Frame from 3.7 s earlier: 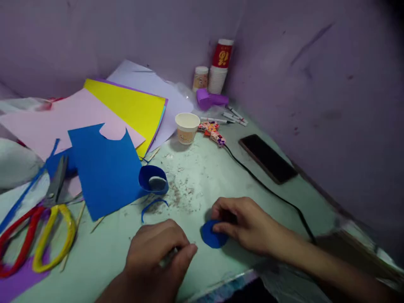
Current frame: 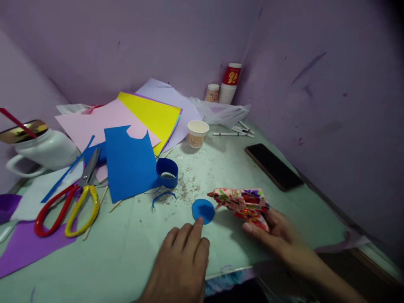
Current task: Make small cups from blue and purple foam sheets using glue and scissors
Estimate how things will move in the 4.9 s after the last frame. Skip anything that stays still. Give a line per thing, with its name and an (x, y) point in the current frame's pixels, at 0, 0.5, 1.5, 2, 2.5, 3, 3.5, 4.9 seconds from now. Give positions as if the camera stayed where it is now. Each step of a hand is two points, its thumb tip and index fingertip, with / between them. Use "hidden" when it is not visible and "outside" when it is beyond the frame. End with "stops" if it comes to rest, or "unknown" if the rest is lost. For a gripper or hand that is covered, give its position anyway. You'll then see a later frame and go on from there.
floral hot glue gun: (245, 204) (235, 211) (226, 210) (215, 214) (204, 217) (201, 215) (205, 212) (222, 215)
left hand: (199, 255)/(206, 245) (208, 256)/(211, 251) (212, 264)/(210, 252) (210, 260)/(209, 252) (212, 259)/(210, 250) (214, 263)/(209, 251) (214, 262)/(211, 250) (215, 273)/(210, 252)
right hand: (242, 223)/(232, 203) (243, 231)/(230, 213) (248, 227)/(237, 216) (242, 230)/(226, 212) (230, 232)/(223, 214) (228, 228)/(221, 211) (230, 225)/(222, 206) (247, 227)/(235, 213)

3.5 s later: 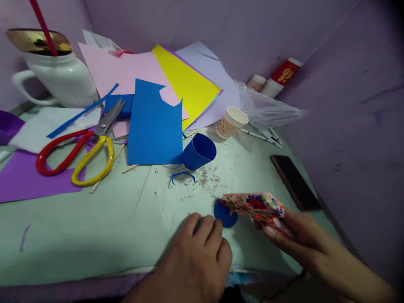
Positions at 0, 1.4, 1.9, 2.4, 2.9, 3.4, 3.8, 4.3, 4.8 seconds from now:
floral hot glue gun: (256, 207) (275, 216) (279, 227) (275, 218) (277, 227) (273, 232) (275, 233) (273, 229) (262, 214)
left hand: (230, 256)/(224, 242) (226, 267)/(222, 244) (221, 266)/(224, 244) (217, 265)/(222, 245) (218, 262)/(223, 245) (211, 227)/(222, 225) (217, 241)/(225, 233) (231, 265)/(225, 244) (230, 265)/(225, 245)
right hand: (260, 227)/(243, 204) (278, 234)/(256, 214) (290, 254)/(272, 225) (277, 234)/(256, 216) (286, 251)/(267, 224) (280, 257)/(261, 231) (282, 251)/(258, 228) (285, 256)/(262, 226) (264, 235)/(243, 208)

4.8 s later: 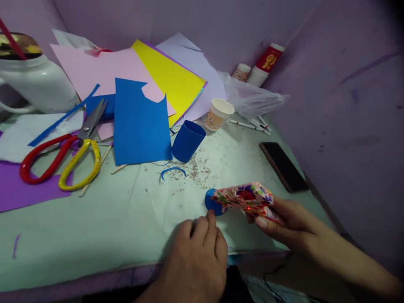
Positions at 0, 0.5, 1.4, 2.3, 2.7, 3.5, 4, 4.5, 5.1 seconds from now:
floral hot glue gun: (247, 199) (242, 197) (237, 198) (239, 198) (240, 200) (241, 201) (244, 199) (240, 193) (241, 201)
left hand: (221, 249)/(217, 231) (223, 250)/(219, 229) (226, 253)/(218, 232) (201, 202)/(189, 211) (197, 205)/(188, 206) (199, 205)/(188, 215) (198, 204)/(189, 211) unknown
right hand: (249, 217)/(231, 196) (242, 216)/(226, 194) (238, 218)/(225, 198) (241, 219)/(228, 204) (242, 220)/(227, 204) (244, 223)/(229, 206) (246, 223)/(231, 203) (241, 214)/(229, 200) (245, 223)/(229, 203)

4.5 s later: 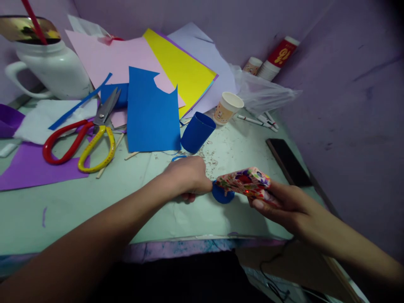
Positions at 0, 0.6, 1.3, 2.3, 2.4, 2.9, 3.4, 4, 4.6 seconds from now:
floral hot glue gun: (247, 183) (248, 190) (263, 199) (269, 199) (267, 200) (257, 202) (248, 193) (249, 187) (277, 151)
right hand: (248, 201)/(235, 189) (252, 209)/(236, 192) (267, 218)/(247, 201) (270, 219)/(253, 204) (268, 220)/(251, 203) (259, 220)/(244, 207) (250, 211)/(235, 195) (253, 206)/(242, 199) (278, 159)/(276, 169)

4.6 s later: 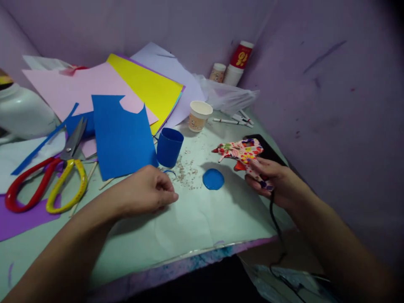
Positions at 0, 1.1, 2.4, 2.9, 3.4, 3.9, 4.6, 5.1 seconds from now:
floral hot glue gun: (243, 154) (230, 152) (225, 155) (224, 154) (233, 138) (222, 137) stops
blue foam tube: (169, 147) (171, 143) (200, 161) (201, 162) (206, 165) (216, 166) (218, 172) (216, 165)
left hand: (178, 195)/(170, 204) (191, 138)/(180, 114) (213, 161)/(216, 138) (217, 162)/(219, 142) (216, 165)/(223, 147) (217, 169)/(222, 137) (179, 176)/(193, 165) (188, 181)/(198, 191)
right hand: (245, 163)/(248, 170) (234, 155)/(227, 155) (230, 156)/(221, 153) (228, 157)/(221, 155) (231, 144)/(234, 143) (235, 168)/(232, 120) (216, 183)/(205, 149) (210, 175)/(203, 156)

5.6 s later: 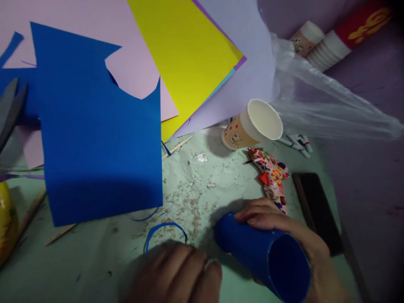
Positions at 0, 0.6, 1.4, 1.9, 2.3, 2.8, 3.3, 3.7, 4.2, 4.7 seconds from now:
blue foam tube: (265, 252) (262, 255) (296, 256) (280, 259) (269, 250) (264, 248) (265, 248) (262, 246) outside (305, 273)
left hand: (202, 266)/(213, 264) (204, 218)/(205, 211) (206, 221)/(210, 212) (207, 220)/(209, 213) (208, 218)/(209, 213) (207, 216)/(208, 212) (208, 218)/(208, 212) (215, 234)/(213, 200) (290, 290)/(369, 237) (273, 255)/(323, 234)
right hand: (252, 267)/(250, 226) (253, 267)/(249, 231) (362, 267)/(305, 237) (313, 287)/(273, 248) (265, 249)/(252, 233) (255, 253)/(244, 228) (255, 260)/(245, 226) (260, 266)/(258, 214) (294, 242)/(295, 189) (275, 232)/(259, 186)

